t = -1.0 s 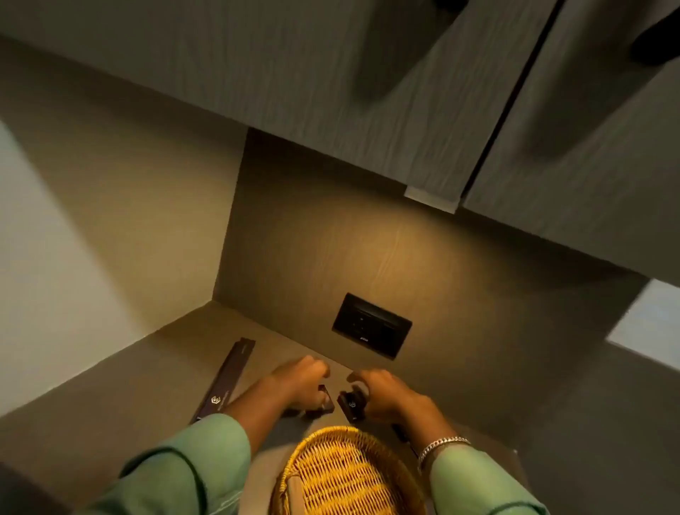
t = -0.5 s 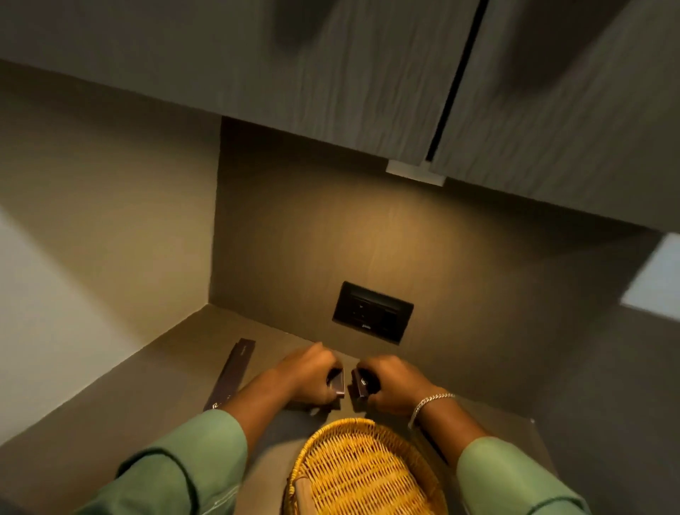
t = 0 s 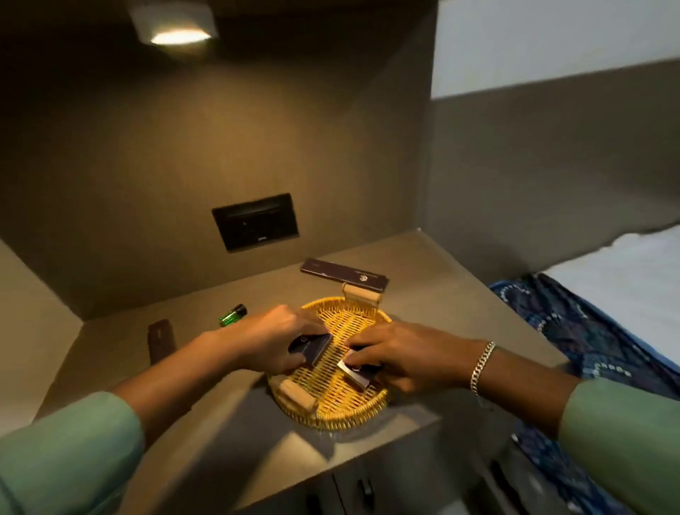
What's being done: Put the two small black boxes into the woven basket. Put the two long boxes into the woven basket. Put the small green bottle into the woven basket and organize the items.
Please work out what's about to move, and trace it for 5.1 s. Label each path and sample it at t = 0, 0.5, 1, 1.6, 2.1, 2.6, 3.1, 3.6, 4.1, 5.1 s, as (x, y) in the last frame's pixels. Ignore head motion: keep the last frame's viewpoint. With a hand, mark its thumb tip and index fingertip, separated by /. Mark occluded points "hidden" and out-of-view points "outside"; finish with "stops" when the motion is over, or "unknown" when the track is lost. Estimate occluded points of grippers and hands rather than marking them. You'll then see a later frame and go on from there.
small black square box: (311, 347) (323, 358) (328, 353) (326, 349) (333, 349) (321, 351) stops
long dark brown box: (163, 345) (163, 345) (163, 345) (163, 345) (163, 345) (166, 367) (198, 324) (282, 343) (304, 374) (248, 357)
long dark brown box: (344, 275) (344, 275) (344, 275) (344, 275) (344, 275) (335, 269) (332, 251) (323, 305) (329, 324) (310, 331)
left hand: (311, 355)/(334, 329) (315, 357)/(339, 344) (320, 361)/(341, 345) (297, 310)/(305, 286) (334, 360)/(348, 328) (188, 346)/(167, 353) (198, 305)/(169, 310) (288, 312)/(242, 277) (304, 333)/(249, 312) (310, 359)/(286, 339)
right hand: (375, 379)/(343, 353) (361, 383)/(372, 384) (357, 382)/(377, 382) (361, 284)/(360, 283) (347, 389)/(352, 355) (343, 282)/(345, 267) (334, 264)/(336, 249) (317, 317)/(315, 287) (332, 336)/(328, 306) (236, 319)/(219, 311)

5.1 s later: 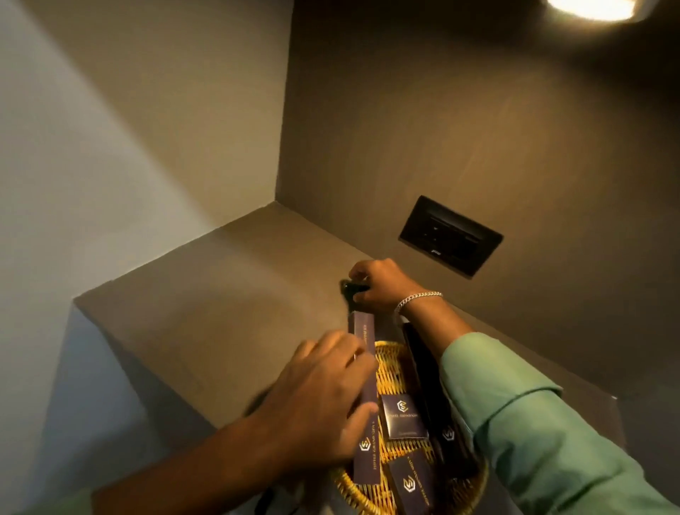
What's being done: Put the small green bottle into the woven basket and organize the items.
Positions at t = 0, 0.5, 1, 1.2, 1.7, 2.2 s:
small green bottle: (352, 289) (386, 288) (390, 354) (388, 356) (386, 350) (386, 350)
yellow woven basket: (406, 437) (403, 432) (378, 415) (379, 413) (373, 399) (372, 377)
left hand: (381, 410)/(378, 367) (350, 439)/(350, 416) (324, 391)/(326, 368) (322, 387)/(326, 364) (317, 366)/(321, 345) (319, 334)/(326, 323)
right hand: (356, 296)/(351, 277) (380, 297)/(382, 283) (386, 362)/(378, 353) (386, 366)/(378, 356) (452, 369)/(461, 358) (451, 394)/(451, 392)

